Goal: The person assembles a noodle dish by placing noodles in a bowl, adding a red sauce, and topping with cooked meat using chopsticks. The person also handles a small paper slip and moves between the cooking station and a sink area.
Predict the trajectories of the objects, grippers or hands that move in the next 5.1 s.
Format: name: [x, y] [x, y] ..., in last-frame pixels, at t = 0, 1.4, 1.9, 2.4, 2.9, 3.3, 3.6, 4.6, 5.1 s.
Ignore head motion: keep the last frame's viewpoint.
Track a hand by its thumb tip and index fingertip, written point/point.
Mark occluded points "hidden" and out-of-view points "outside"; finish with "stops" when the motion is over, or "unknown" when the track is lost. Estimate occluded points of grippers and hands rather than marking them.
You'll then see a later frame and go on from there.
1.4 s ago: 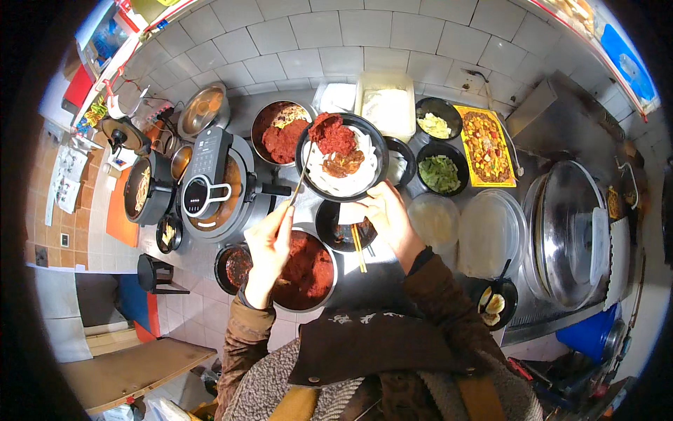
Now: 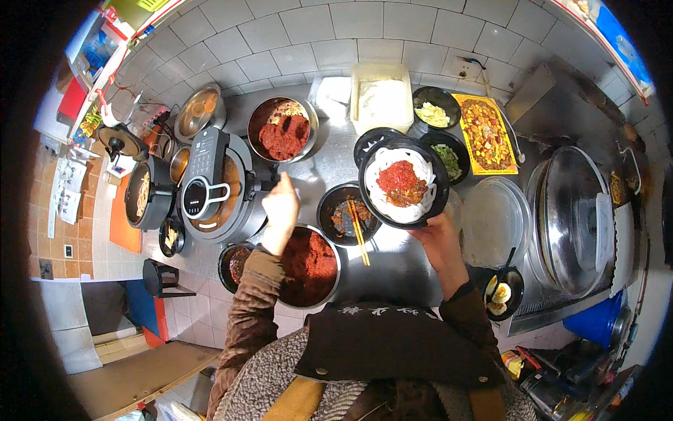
black bowl of white noodles: [404, 183] [405, 182] [400, 182] [373, 167] [368, 165] [363, 168] [362, 169] [361, 169] [404, 182]
metal sauce ladle: [279, 158] [286, 160] [284, 164] [312, 157] [329, 166] [325, 168] [330, 174] [313, 163] [277, 149]
left hand: [288, 187]/[283, 173] [289, 177]/[288, 174] [279, 178]/[286, 177] [295, 220]/[296, 199] [303, 232]/[311, 211] [299, 239]/[303, 222] [301, 237]/[306, 222] [293, 227]/[293, 214] [271, 156]/[274, 162]
right hand: [430, 219]/[424, 201] [434, 217]/[426, 198] [430, 216]/[422, 199] [405, 202]/[401, 185] [398, 197]/[394, 182] [395, 198]/[393, 184] [395, 198]/[391, 184] [392, 200]/[390, 186] [433, 215]/[427, 200]

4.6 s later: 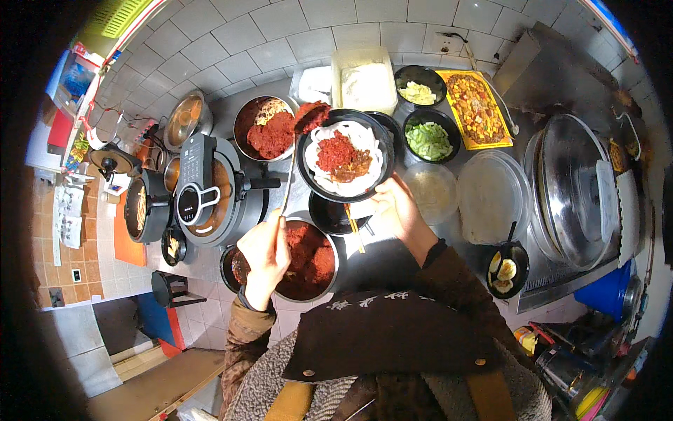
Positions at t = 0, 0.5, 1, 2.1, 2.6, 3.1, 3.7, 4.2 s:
black bowl of white noodles: [345, 156] [392, 164] [492, 193] [464, 149] [448, 132] [446, 129] [422, 110] [408, 106]
metal sauce ladle: [293, 156] [263, 146] [270, 141] [270, 141] [270, 141] [270, 141] hidden hidden
small long-handled metal spoon: hidden hidden hidden hidden [356, 93] [359, 102] [339, 74] [368, 73]
left hand: [280, 222]/[278, 209] [258, 154]/[262, 160] [312, 153]/[311, 143] [299, 59]/[297, 62] [345, 91]/[345, 90] [345, 99]/[348, 101] [307, 76]/[312, 76] [325, 81]/[331, 77]
right hand: [380, 184]/[377, 170] [425, 195]/[417, 180] [509, 240]/[506, 218] [490, 187]/[482, 166] [473, 169]/[469, 153] [470, 165]/[464, 151] [445, 141]/[442, 131] [432, 136]/[422, 124]

